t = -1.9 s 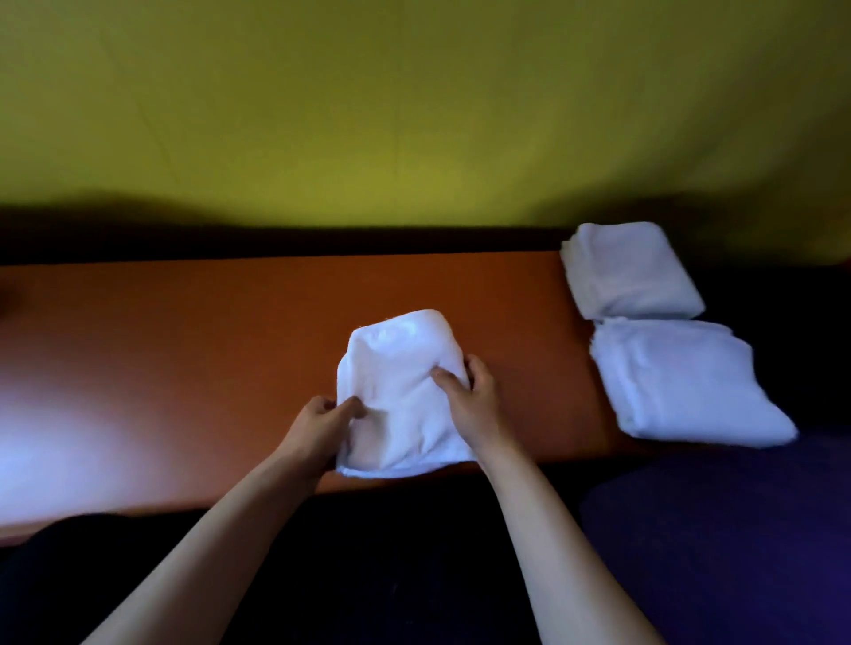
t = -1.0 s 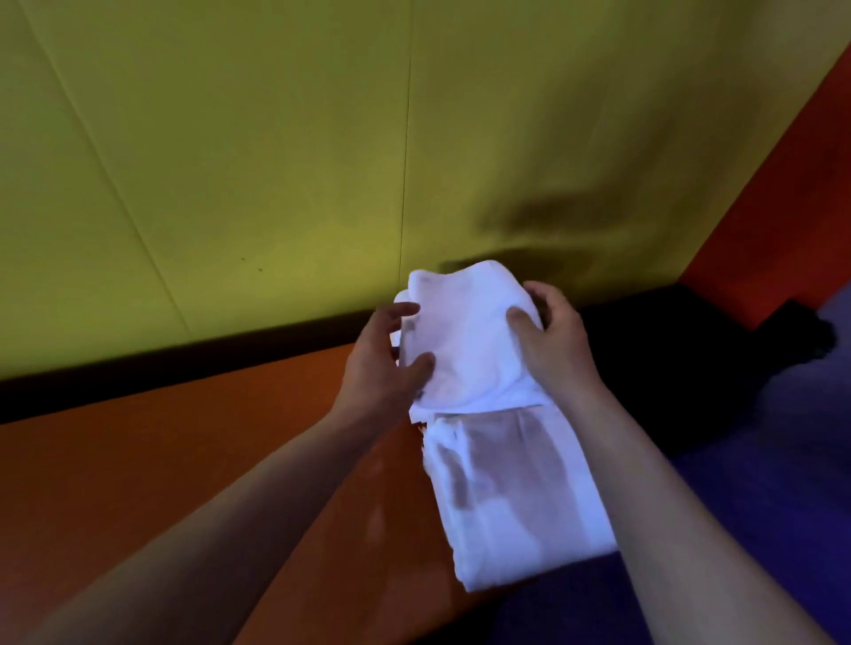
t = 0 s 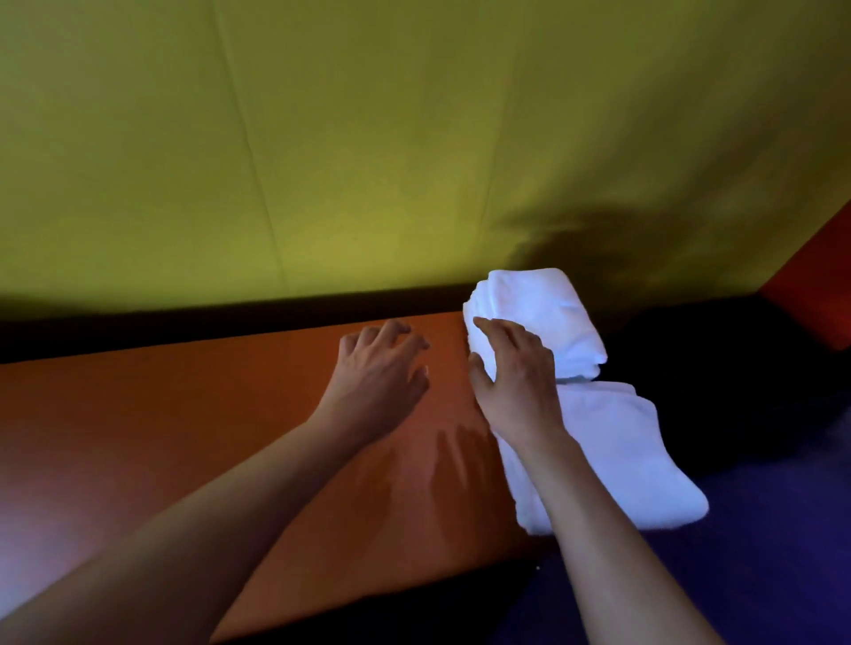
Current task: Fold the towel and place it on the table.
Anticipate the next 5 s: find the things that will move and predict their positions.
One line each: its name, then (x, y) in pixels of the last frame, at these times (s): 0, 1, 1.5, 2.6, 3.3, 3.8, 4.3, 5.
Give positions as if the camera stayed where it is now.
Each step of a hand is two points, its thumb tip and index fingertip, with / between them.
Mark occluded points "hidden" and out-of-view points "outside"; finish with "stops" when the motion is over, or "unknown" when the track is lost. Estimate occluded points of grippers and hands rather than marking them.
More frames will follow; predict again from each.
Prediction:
left hand: (421, 376)/(421, 352) outside outside outside outside unknown
right hand: (478, 358)/(480, 323) outside outside outside outside outside (161, 386)/(229, 366) (444, 352)/(470, 334)

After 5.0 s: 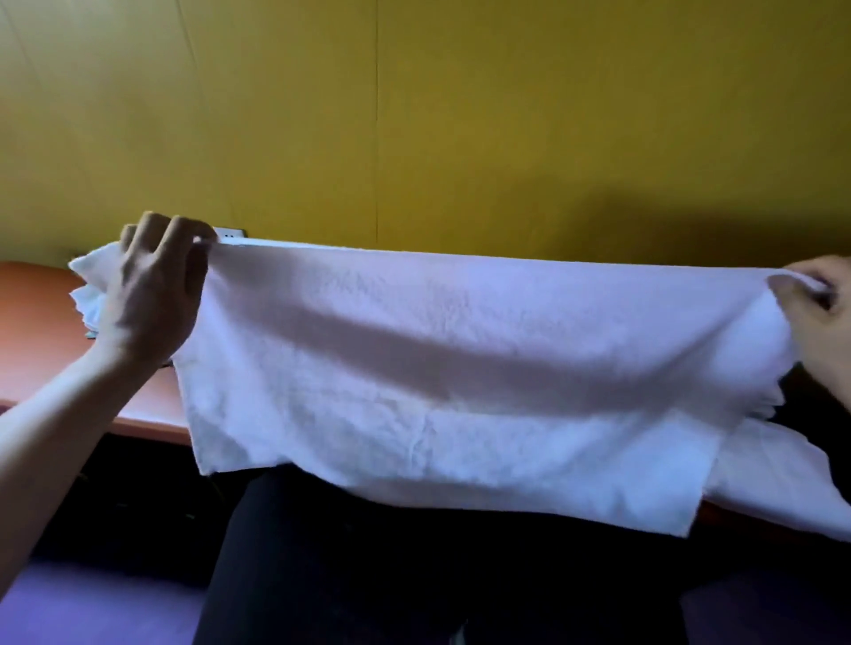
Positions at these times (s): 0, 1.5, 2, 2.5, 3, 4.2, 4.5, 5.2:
white towel: (452, 379) (443, 403) (439, 406) (439, 401) (468, 386) (371, 362) (367, 379) (383, 376)
left hand: (195, 243)/(203, 238) (363, 342)/(351, 327) (427, 351)/(420, 336) (604, 479)/(590, 465) (609, 417)/(600, 416) (298, 368)/(298, 362) (273, 412)/(269, 412) (286, 413)/(279, 419)
right hand: (785, 279)/(782, 283) (563, 361)/(571, 355) (597, 370)/(595, 361) (591, 368)/(596, 374) (621, 355)/(624, 359) (370, 273)/(365, 275) (367, 309)/(364, 306) (449, 453)/(459, 460)

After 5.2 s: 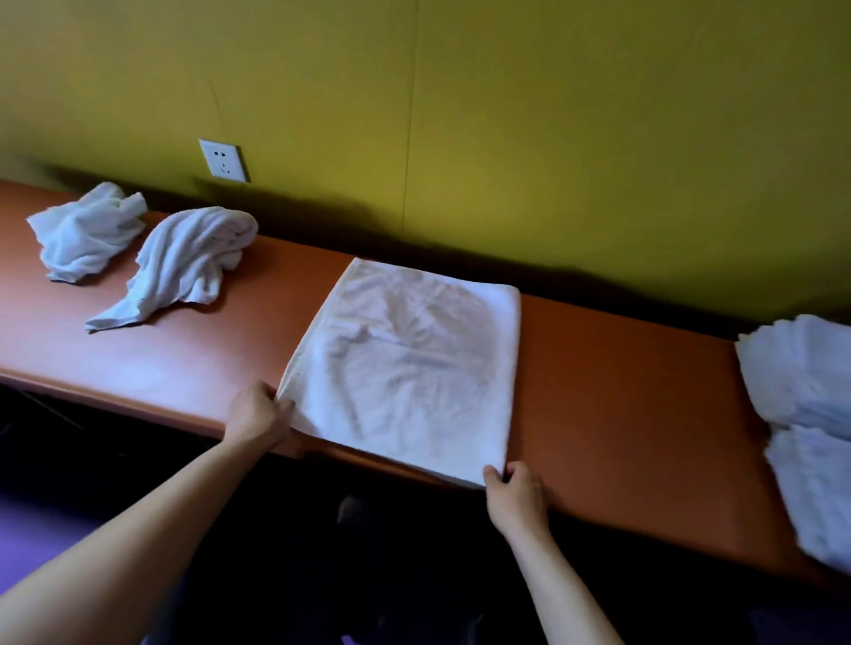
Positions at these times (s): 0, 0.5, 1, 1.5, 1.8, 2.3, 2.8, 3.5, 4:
white towel: (410, 366) (434, 430) (445, 442) (438, 393) (433, 375) (432, 382) (411, 382) (344, 369) (371, 399)
left hand: (285, 401)/(277, 407) (290, 457)/(304, 436) (306, 484)/(312, 479) (328, 353)/(317, 373) (338, 316)/(328, 331) (381, 409)/(381, 382) (331, 399)/(328, 386) (319, 380)/(310, 380) (346, 414)/(323, 408)
right hand: (487, 466)/(498, 473) (575, 491)/(578, 482) (595, 504)/(602, 489) (550, 354)/(549, 354) (525, 318)/(525, 326) (529, 389)/(554, 398) (503, 360)/(503, 369) (320, 410)/(320, 391) (409, 394)/(423, 402)

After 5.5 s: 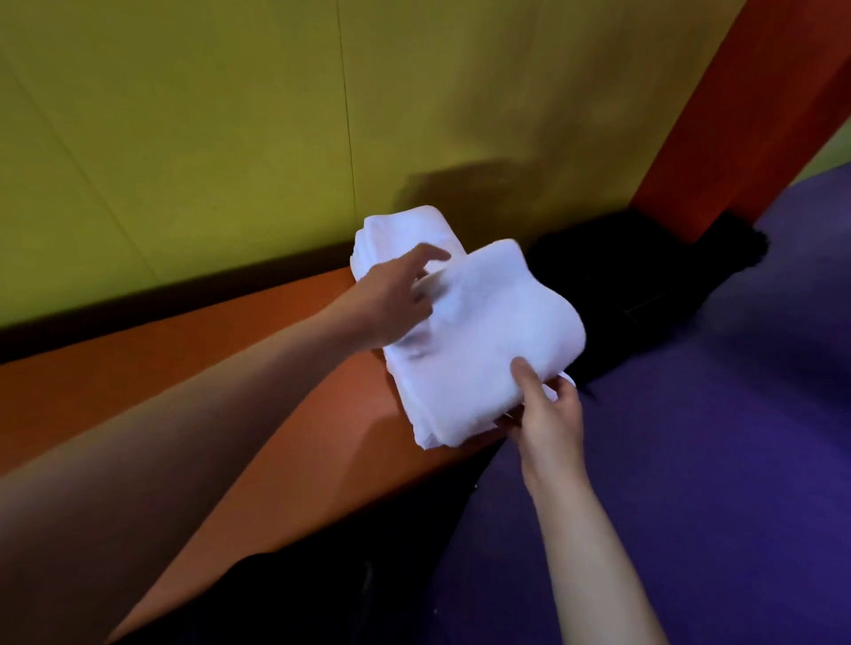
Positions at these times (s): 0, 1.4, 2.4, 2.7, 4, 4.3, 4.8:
white towel: (485, 339) (463, 353) stops
left hand: (423, 302)/(440, 259) (242, 508)/(247, 470) outside outside outside outside outside
right hand: (512, 365)/(524, 366) (333, 472)/(324, 425) outside outside outside outside outside

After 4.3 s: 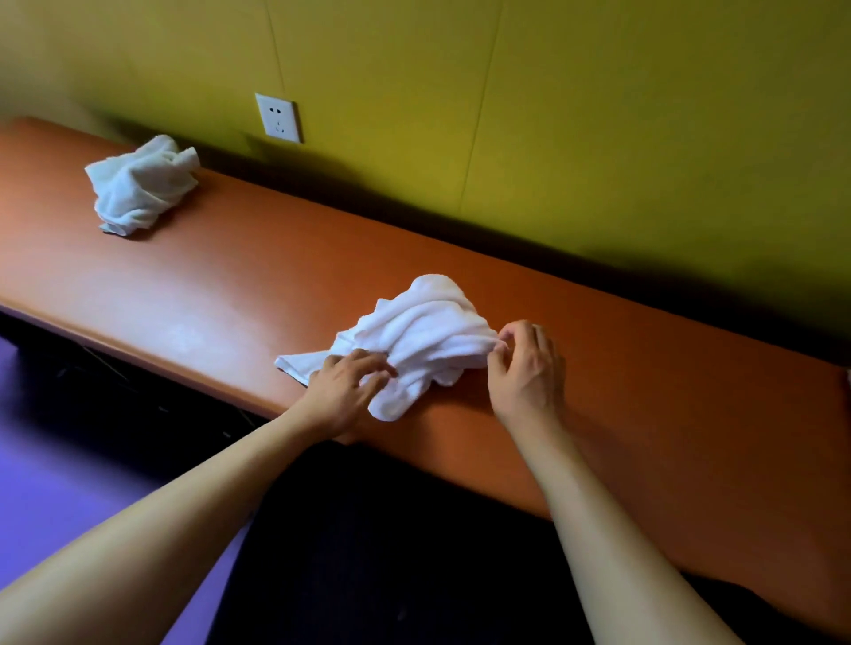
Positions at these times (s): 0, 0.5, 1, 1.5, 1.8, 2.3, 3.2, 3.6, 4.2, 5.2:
white towel: (412, 342) (411, 350) (423, 392) (525, 377) (563, 372) (832, 489) (830, 597) (596, 439) (551, 387) (527, 377)
left hand: (385, 375)/(393, 381) (389, 336)/(382, 331) (398, 345)/(404, 331) (497, 241)/(475, 253) (534, 75)/(515, 99) unknown
right hand: (501, 349)/(502, 342) (447, 355)/(457, 315) (470, 367)/(479, 373) (551, 357)/(571, 339) (661, 373)/(674, 392) outside outside outside (779, 325)/(795, 323) (754, 385)/(753, 366)

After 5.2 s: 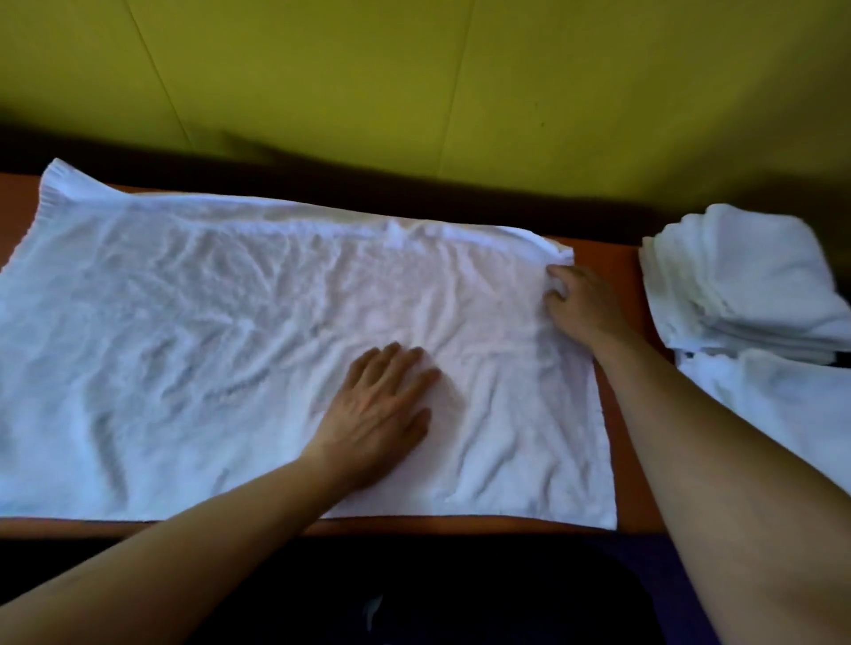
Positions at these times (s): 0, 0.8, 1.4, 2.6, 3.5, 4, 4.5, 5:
white towel: (299, 352) (323, 365) (252, 393) (145, 403) (145, 417) (66, 571) (182, 455) (223, 384)
left hand: (425, 413)/(428, 375) (578, 489)/(555, 457) (460, 509)/(416, 529) outside outside outside outside (25, 309)/(3, 302)
right hand: (551, 292)/(551, 269) (554, 273)/(564, 275) (622, 168)/(599, 186) (85, 147)/(85, 120) (334, 529)/(350, 529) outside/(382, 616) (377, 371)/(381, 373) (359, 284)/(368, 284)

